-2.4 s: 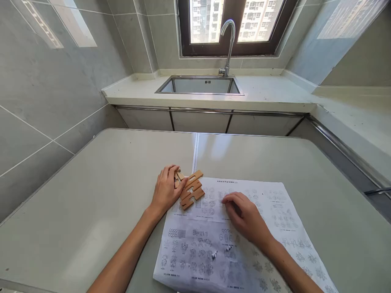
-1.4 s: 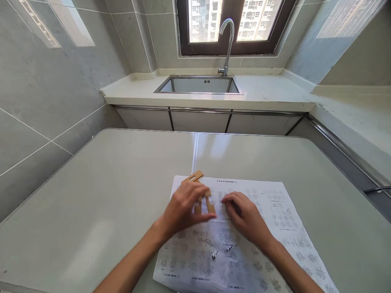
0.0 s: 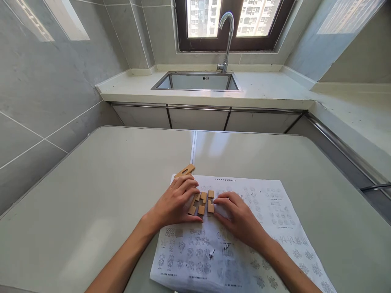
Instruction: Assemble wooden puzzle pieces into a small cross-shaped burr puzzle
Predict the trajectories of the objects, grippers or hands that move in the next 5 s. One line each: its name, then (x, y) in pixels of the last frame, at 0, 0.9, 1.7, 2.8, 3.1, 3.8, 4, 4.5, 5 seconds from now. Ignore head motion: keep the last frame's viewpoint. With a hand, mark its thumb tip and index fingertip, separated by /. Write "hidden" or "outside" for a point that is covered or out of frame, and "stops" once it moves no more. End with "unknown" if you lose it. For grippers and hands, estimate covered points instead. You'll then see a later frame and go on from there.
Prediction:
notched wooden puzzle bar: (211, 202) (222, 194) stops
notched wooden puzzle bar: (202, 203) (208, 211) (204, 201) (205, 204) (212, 204) (212, 226) (215, 216) (217, 208) (215, 212)
notched wooden puzzle bar: (194, 205) (206, 201) (204, 193) (200, 188) (200, 192) (214, 209) (217, 196) (217, 196) (221, 195)
left hand: (201, 222)/(201, 194) (217, 234)/(211, 195) (213, 212)/(203, 187) (210, 204)/(198, 180) (210, 206)/(198, 179) (212, 216)/(218, 198) (219, 232)/(214, 195) (210, 208)/(212, 203) (206, 199)/(211, 202)
right hand: (218, 212)/(214, 205) (224, 202)/(223, 198) (223, 203)/(226, 190) (214, 218)/(206, 207) (217, 214)/(215, 207) (222, 238)/(217, 230) (227, 226)/(219, 218) (228, 209)/(225, 208) (232, 199)/(225, 196)

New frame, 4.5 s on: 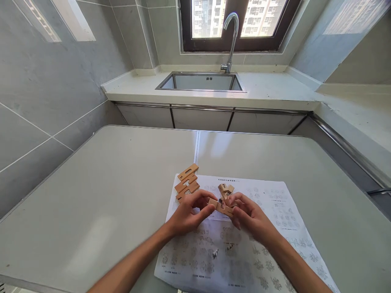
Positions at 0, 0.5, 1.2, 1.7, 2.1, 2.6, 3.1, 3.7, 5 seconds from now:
notched wooden puzzle bar: (221, 208) (219, 212) (222, 219) (223, 222) (225, 224) (227, 230) (228, 234) (227, 221) (219, 218)
notched wooden puzzle bar: (224, 192) (226, 194) (220, 214) (218, 215) (220, 212) (223, 215) (221, 224) (221, 210) (218, 210)
left hand: (214, 207)/(216, 202) (210, 198)/(215, 201) (213, 201)/(219, 205) (217, 206)/(218, 207) (220, 216)/(216, 210) (222, 221)/(219, 215) (223, 224)/(218, 219) (225, 251)/(225, 205) (224, 237)/(220, 216)
right hand: (232, 208)/(229, 207) (236, 198)/(229, 196) (229, 210)/(223, 216) (226, 212)/(225, 215) (225, 211)/(227, 215) (221, 214)/(221, 221) (222, 214)/(228, 225) (225, 202)/(227, 218) (226, 213)/(223, 208)

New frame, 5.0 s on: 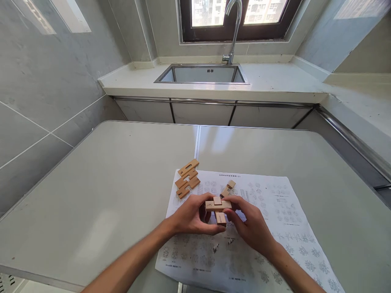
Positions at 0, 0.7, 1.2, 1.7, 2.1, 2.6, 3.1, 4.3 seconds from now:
notched wooden puzzle bar: (219, 213) (219, 215) (219, 215) (218, 213) (214, 199) (214, 199) (212, 196) (213, 196)
notched wooden puzzle bar: (218, 206) (217, 205) (217, 206) (217, 204) (211, 193) (211, 191) (209, 189) (210, 189)
left hand: (224, 232)/(220, 211) (221, 230)/(221, 211) (221, 231)/(222, 212) (221, 228)/(222, 208) (221, 214)/(217, 193) (221, 213)/(217, 192) (219, 209)/(213, 184) (219, 208)/(213, 183)
right hand: (227, 209)/(223, 204) (225, 208)/(222, 204) (224, 208)/(221, 204) (223, 207)/(221, 204) (231, 195)/(231, 188) (226, 196)/(228, 193) (233, 195)/(233, 195) (234, 195)/(231, 191)

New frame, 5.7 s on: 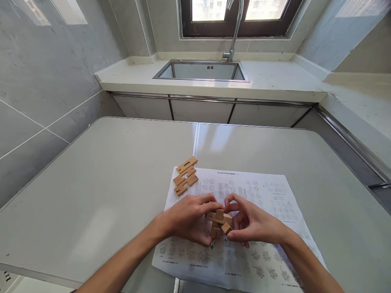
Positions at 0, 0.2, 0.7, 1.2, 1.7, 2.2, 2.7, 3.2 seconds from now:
notched wooden puzzle bar: (225, 226) (227, 240) (222, 214) (217, 207) (218, 211) (262, 175) (275, 177) (278, 175)
notched wooden puzzle bar: (216, 225) (220, 242) (224, 223) (220, 217) (220, 213) (261, 176) (275, 177) (277, 174)
notched wooden puzzle bar: (219, 218) (225, 234) (221, 210) (219, 203) (220, 207) (264, 173) (279, 176) (282, 176)
left hand: (210, 239)/(224, 214) (212, 254)/(228, 229) (229, 243)/(228, 205) (229, 236)/(226, 201) (221, 216)/(224, 194) (217, 208)/(221, 193) (215, 208)/(221, 198) (216, 206)/(222, 201)
right hand: (228, 240)/(229, 214) (231, 254)/(229, 220) (228, 208)/(221, 199) (226, 208)/(224, 206) (224, 205)/(235, 219) (263, 176)/(262, 183) (277, 175)/(274, 181) (277, 172)/(277, 179)

